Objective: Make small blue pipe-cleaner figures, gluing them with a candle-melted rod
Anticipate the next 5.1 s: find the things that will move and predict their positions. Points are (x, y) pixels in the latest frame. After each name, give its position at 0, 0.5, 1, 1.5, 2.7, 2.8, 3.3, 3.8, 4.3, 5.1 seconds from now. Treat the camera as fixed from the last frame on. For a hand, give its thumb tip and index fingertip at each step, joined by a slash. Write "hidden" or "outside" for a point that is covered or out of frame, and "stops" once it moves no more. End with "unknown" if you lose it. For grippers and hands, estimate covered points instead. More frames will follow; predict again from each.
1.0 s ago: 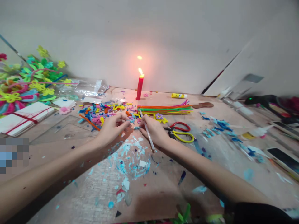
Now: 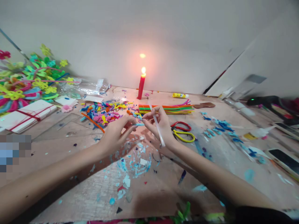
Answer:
translucent glue rod: (157, 126) (155, 128) (161, 125) (173, 127) (281, 44) hidden hidden hidden (177, 101) (176, 114)
light blue pipe-cleaner figure: (139, 125) (145, 135) (149, 137) (152, 104) hidden outside (111, 6) (135, 79) (152, 107) (141, 130)
small round light blue piece: hidden hidden (145, 116) (149, 110) hidden outside (110, 15) (128, 85) (139, 98) (154, 115)
left hand: (135, 126)/(137, 124) (143, 134)/(140, 134) (145, 134)/(140, 135) (147, 102)/(145, 103) unknown
right hand: (143, 120)/(152, 117) (143, 126)/(148, 121) (146, 121)/(154, 118) (148, 114)/(159, 110) (237, 72)/(263, 67) (284, 67)/outside unknown

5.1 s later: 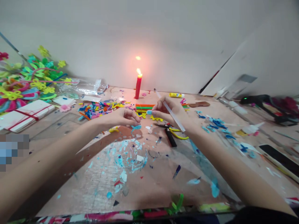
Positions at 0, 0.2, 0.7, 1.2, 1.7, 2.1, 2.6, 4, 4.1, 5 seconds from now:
translucent glue rod: (170, 111) (167, 115) (157, 124) (156, 119) (153, 122) (153, 122) (153, 122) (157, 154) (160, 154) (148, 133)
small round light blue piece: (149, 113) (148, 117) (141, 127) (141, 119) (131, 115) (134, 122) (136, 131) (137, 131) (136, 131) (136, 135)
left hand: (139, 125)/(139, 124) (138, 128)/(138, 128) (136, 124)/(138, 125) (141, 120)/(140, 121) (132, 110)/(130, 112) (137, 124)/(136, 123) (138, 133)/(138, 131) (134, 134)/(135, 133) stops
right hand: (150, 112)/(160, 109) (149, 117)/(157, 114) (144, 127)/(147, 124) (141, 121)/(148, 117) (142, 122)/(147, 121) (142, 122)/(146, 122) (143, 122)/(146, 121) (148, 152)/(150, 156) (150, 152)/(151, 156) (142, 135)/(139, 134)

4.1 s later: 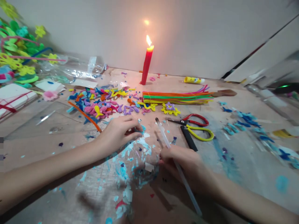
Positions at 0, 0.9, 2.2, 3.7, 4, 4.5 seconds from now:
translucent glue rod: (178, 166) (159, 134) (155, 128) (149, 127) (152, 125) (156, 121)
small round light blue piece: (143, 129) (142, 135) (144, 138) (142, 136) (141, 135) (138, 133)
left hand: (141, 133)/(140, 133) (139, 134)/(140, 135) (137, 141)/(140, 140) (136, 134)/(137, 135) (138, 134)/(137, 132) (137, 132)/(136, 131)
right hand: (162, 160)/(164, 167) (151, 136)/(147, 134) (143, 140)/(145, 129) (143, 128)/(140, 131) (144, 129)/(145, 132) (147, 127)/(149, 131)

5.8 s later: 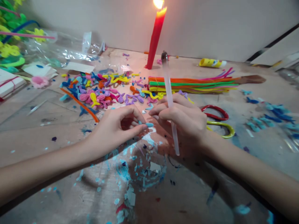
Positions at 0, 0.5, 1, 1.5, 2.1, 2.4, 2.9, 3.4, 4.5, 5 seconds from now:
translucent glue rod: (171, 105) (169, 107) (189, 117) (189, 128) (184, 126) (186, 128) (185, 131) (185, 131) (183, 133) (183, 134)
light blue pipe-cleaner figure: (151, 107) (148, 111) (147, 127) (147, 127) (141, 122) (145, 132) (147, 136) stops
small round light blue piece: (149, 125) (141, 120) (145, 112) (148, 121) (147, 121) (147, 121) (147, 121) (143, 117) (144, 122) (143, 123)
left hand: (149, 127)/(144, 127) (142, 122)/(143, 121) (132, 121)/(145, 119) (137, 128)/(150, 128) (142, 122)/(145, 118) (140, 122)/(144, 125) (140, 128)/(144, 127) (137, 122)/(143, 124) (136, 130)/(146, 138) (138, 130)/(144, 138)
right hand: (152, 133)/(156, 125) (153, 126)/(155, 131) (156, 111)/(172, 109) (148, 119)/(168, 117) (148, 125)/(166, 117) (147, 123)/(165, 118) (144, 130)/(162, 121) (148, 120)/(166, 118) (145, 126)/(164, 121) (144, 130)/(162, 121)

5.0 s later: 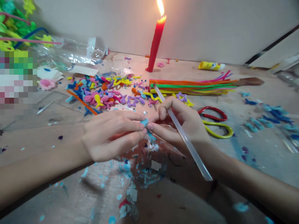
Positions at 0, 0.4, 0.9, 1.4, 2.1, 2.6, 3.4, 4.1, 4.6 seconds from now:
translucent glue rod: (182, 132) (188, 130) (185, 128) (198, 117) (201, 119) (197, 116) (188, 120) (183, 116) (178, 117)
light blue pipe-cleaner figure: (150, 135) (150, 135) (151, 134) (153, 108) (156, 106) (156, 107) (156, 112) (148, 116) (149, 116)
small round light blue piece: (145, 123) (145, 124) (146, 126) hidden hidden hidden hidden (155, 101) (152, 101)
left hand: (140, 129)/(146, 136) (137, 130)/(139, 134) (139, 131)/(148, 136) (151, 133)/(147, 124) (166, 123)/(164, 120) (161, 113)/(158, 117) (159, 108)/(156, 110) (159, 94)/(153, 101) (155, 95)/(150, 100)
right hand: (146, 129)/(163, 121) (148, 123)/(164, 120) (147, 127)/(164, 118) (159, 105)/(178, 103) (165, 104)/(183, 105) (162, 105)/(181, 106) (155, 112)/(175, 109) (154, 119)/(170, 110) (150, 117)/(165, 112)

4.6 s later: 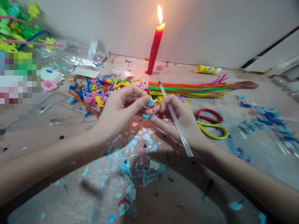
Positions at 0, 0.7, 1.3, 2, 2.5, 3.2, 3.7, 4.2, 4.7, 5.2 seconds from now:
translucent glue rod: (175, 119) (175, 120) (173, 123) (171, 123) (174, 120) (175, 116) (184, 99) (168, 109) (168, 112) (168, 112)
light blue pipe-cleaner figure: (148, 117) (145, 121) (145, 121) (145, 121) (147, 117) (141, 121) stops
small round light blue piece: (150, 103) (149, 107) (151, 109) (151, 109) (149, 102) (144, 105) (144, 107) stops
left hand: (154, 97)/(149, 102) (152, 102)/(148, 107) (153, 104)/(149, 109) (152, 103)/(148, 107) (151, 98)/(148, 103) (147, 99)/(142, 105) (147, 98)/(141, 106) (145, 101)/(143, 108) (146, 102)/(145, 108) (147, 102)/(145, 108)
right hand: (149, 119)/(163, 114) (150, 116)/(164, 114) (151, 119)/(162, 117) (151, 121)/(161, 117) (152, 118)/(163, 112) (150, 114)/(161, 113) (165, 85)/(159, 98) (145, 106)/(154, 106) (147, 109)/(154, 109) (147, 108)/(154, 108)

